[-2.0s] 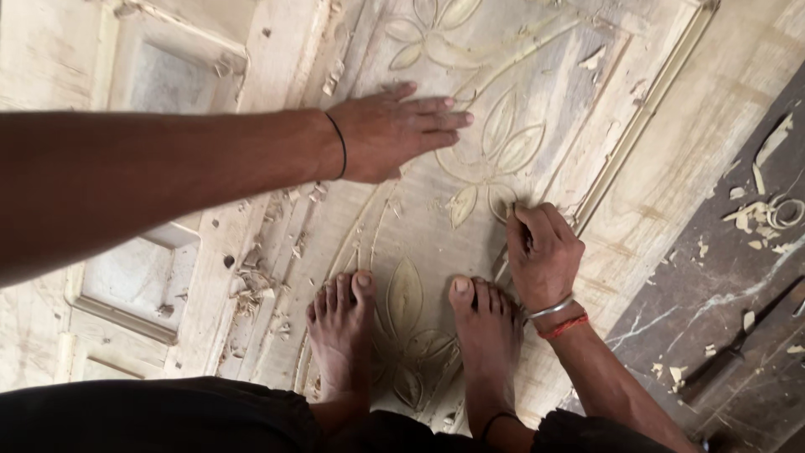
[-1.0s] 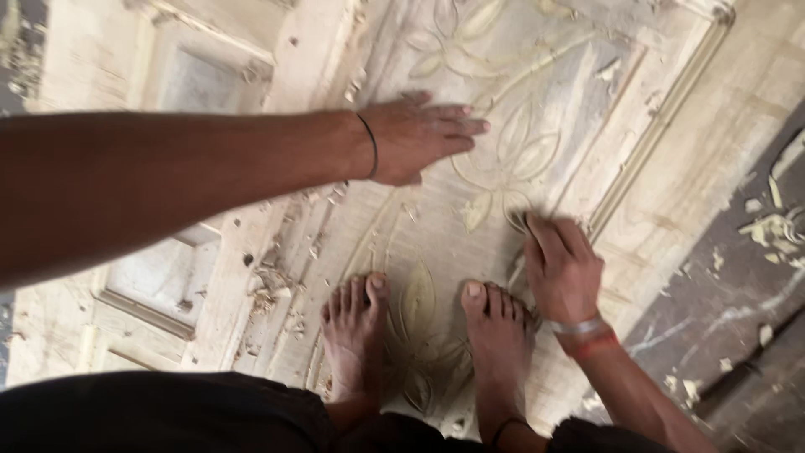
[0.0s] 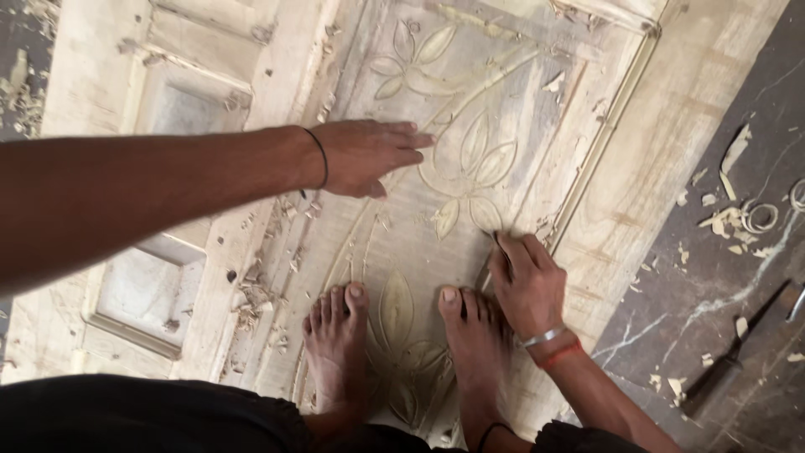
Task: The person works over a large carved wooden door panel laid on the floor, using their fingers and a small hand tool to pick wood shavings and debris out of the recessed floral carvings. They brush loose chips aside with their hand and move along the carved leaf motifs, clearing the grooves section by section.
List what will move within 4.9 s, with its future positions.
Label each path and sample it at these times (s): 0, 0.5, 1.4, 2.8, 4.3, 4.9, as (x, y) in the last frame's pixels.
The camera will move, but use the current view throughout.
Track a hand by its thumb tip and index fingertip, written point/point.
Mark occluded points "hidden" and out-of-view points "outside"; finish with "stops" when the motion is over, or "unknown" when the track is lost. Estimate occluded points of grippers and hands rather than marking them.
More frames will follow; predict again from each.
small dark piece of sandpaper: (496, 237) (492, 244) (506, 236) (492, 217) (474, 206) (488, 200)
left hand: (377, 196)/(422, 155) (376, 196)/(415, 155) (439, 274)/(450, 245) (448, 287)/(456, 259) (447, 270)/(453, 250) (446, 270)/(453, 248)
right hand: (498, 245)/(500, 230) (496, 257)/(499, 245) (505, 240)/(504, 228) (495, 218)/(506, 210) (480, 209)/(497, 211) (495, 203)/(513, 211)

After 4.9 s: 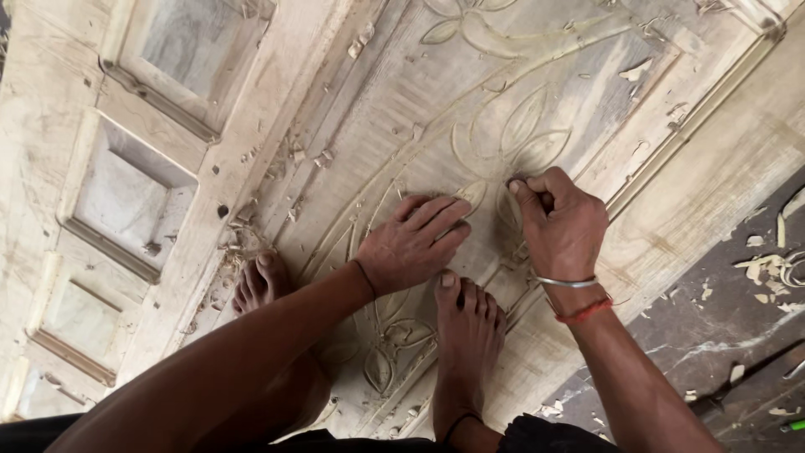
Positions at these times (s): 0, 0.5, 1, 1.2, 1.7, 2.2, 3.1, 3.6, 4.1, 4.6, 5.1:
small dark piece of sandpaper: (513, 184) (518, 186) (517, 197) (519, 218) (524, 227) (522, 227) (523, 226) (513, 223) (507, 218) (531, 236) (521, 225)
right hand: (521, 189)/(537, 202) (516, 181)/(530, 184) (521, 207)/(538, 212) (528, 212)/(545, 219) (530, 223)/(546, 226) (526, 226)/(545, 225) (521, 224)/(531, 221) (516, 231)/(527, 226) (516, 227)/(531, 223) (537, 229)/(543, 230) (522, 227)/(537, 228)

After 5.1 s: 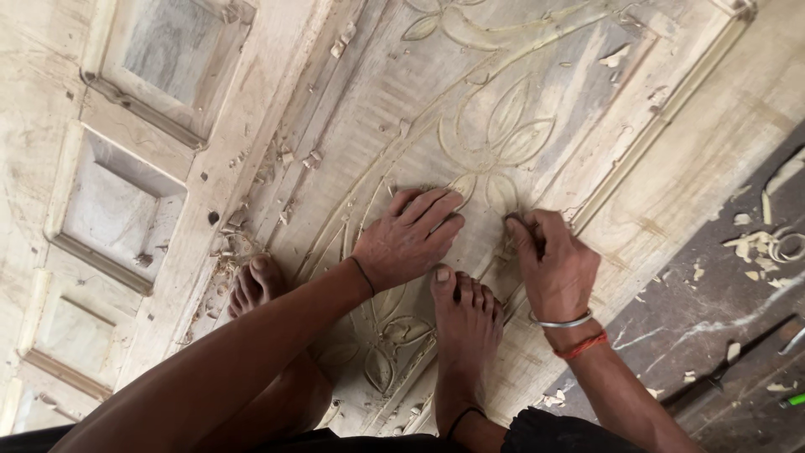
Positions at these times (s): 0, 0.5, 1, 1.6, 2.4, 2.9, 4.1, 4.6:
small dark piece of sandpaper: (513, 218) (510, 220) (499, 212) (506, 215) (500, 209) (543, 195) (451, 214) (460, 211)
left hand: (448, 238)/(456, 219) (448, 239)/(457, 219) (442, 241)/(456, 220) (445, 238)/(456, 219) (444, 237)/(456, 217) (477, 231)/(477, 205) (452, 218)/(442, 219) (452, 221)/(440, 223)
right hand: (514, 220)/(529, 220) (513, 222)/(527, 212) (506, 215)/(521, 209) (506, 211)/(517, 208) (504, 215)/(520, 214) (543, 206)/(548, 201) (549, 202)/(552, 194) (551, 202)/(553, 194)

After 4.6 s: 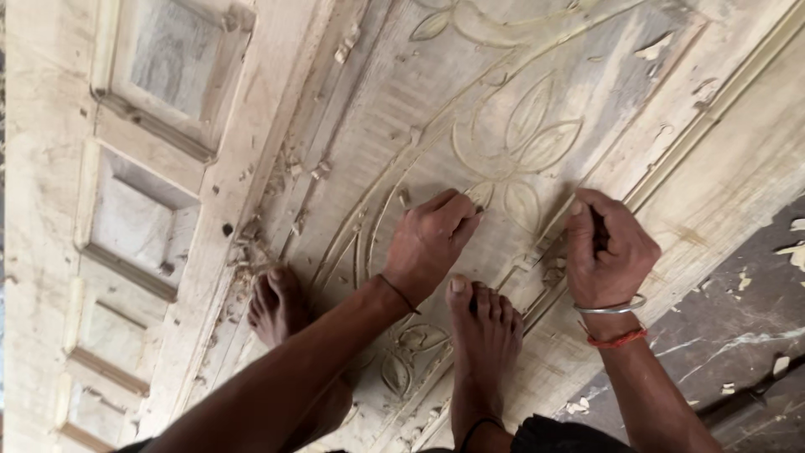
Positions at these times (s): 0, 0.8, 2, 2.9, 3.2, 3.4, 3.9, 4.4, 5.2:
small dark piece of sandpaper: (479, 209) (476, 211) (489, 178) (486, 189) (473, 201) (463, 210) (481, 194) (462, 211) (483, 191)
left hand: (471, 219)/(458, 222) (482, 216)/(467, 224) (487, 192)/(470, 204) (483, 200)/(463, 205) (472, 210)/(454, 212) (466, 214)/(451, 216) (472, 208)/(454, 212) (470, 213)/(461, 211) (482, 197)/(467, 202)

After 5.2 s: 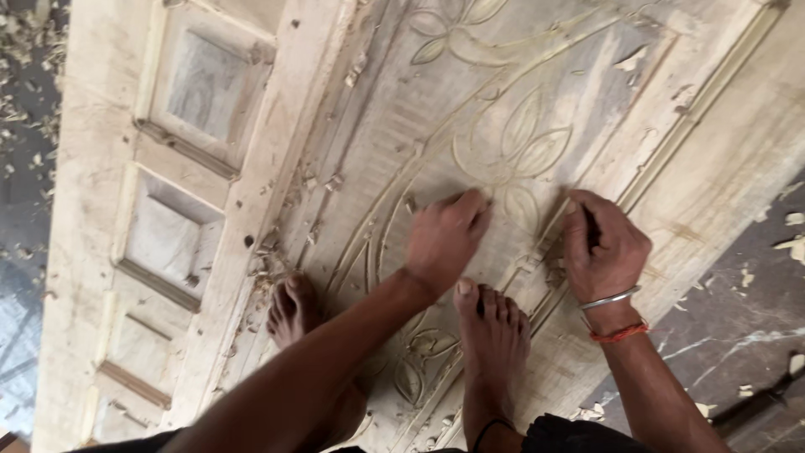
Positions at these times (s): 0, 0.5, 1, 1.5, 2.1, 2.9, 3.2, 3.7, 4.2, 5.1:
small dark piece of sandpaper: (487, 203) (480, 207) (490, 181) (486, 185) (471, 221) (489, 202) (457, 194) (481, 199) (483, 205) (503, 228)
left hand: (486, 209)/(472, 214) (488, 204)/(475, 218) (490, 187)/(474, 196) (493, 187)/(473, 198) (473, 223)/(462, 226) (485, 209)/(475, 211) (457, 198)/(442, 206) (483, 210)/(474, 214) (478, 220)/(473, 222) (491, 240)/(492, 221)
right hand: (576, 202)/(575, 191) (573, 202)/(574, 193) (575, 201)/(575, 190) (579, 204)/(578, 194) (578, 205)/(577, 194) (581, 194)/(581, 183) (582, 193)/(582, 181) (586, 195)/(583, 185) (580, 202)/(579, 193) (518, 233)/(508, 222)

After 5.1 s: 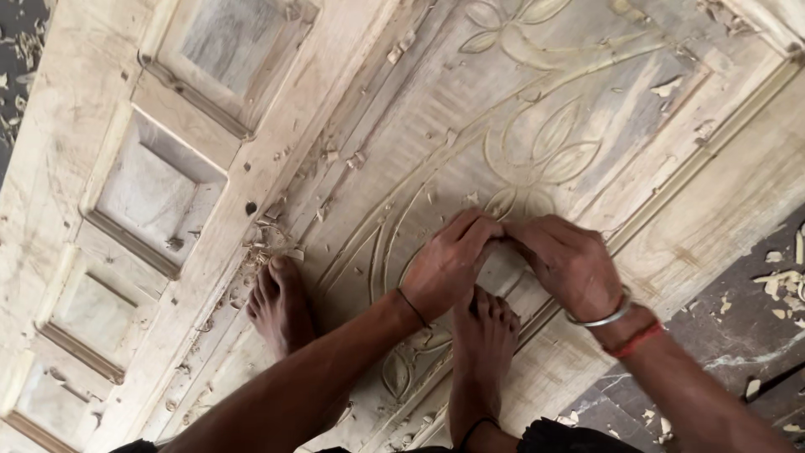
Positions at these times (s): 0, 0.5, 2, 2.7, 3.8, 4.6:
small dark piece of sandpaper: (502, 234) (518, 199) (517, 207) (506, 208) (506, 213) (500, 205)
left hand: (489, 244)/(493, 226) (477, 218)/(481, 197) (479, 221)/(484, 193) stops
right hand: (515, 241)/(508, 229) (546, 216)/(526, 197) (538, 219)/(522, 207) (524, 214)/(509, 206) (513, 219)/(510, 223) (513, 213)/(502, 211)

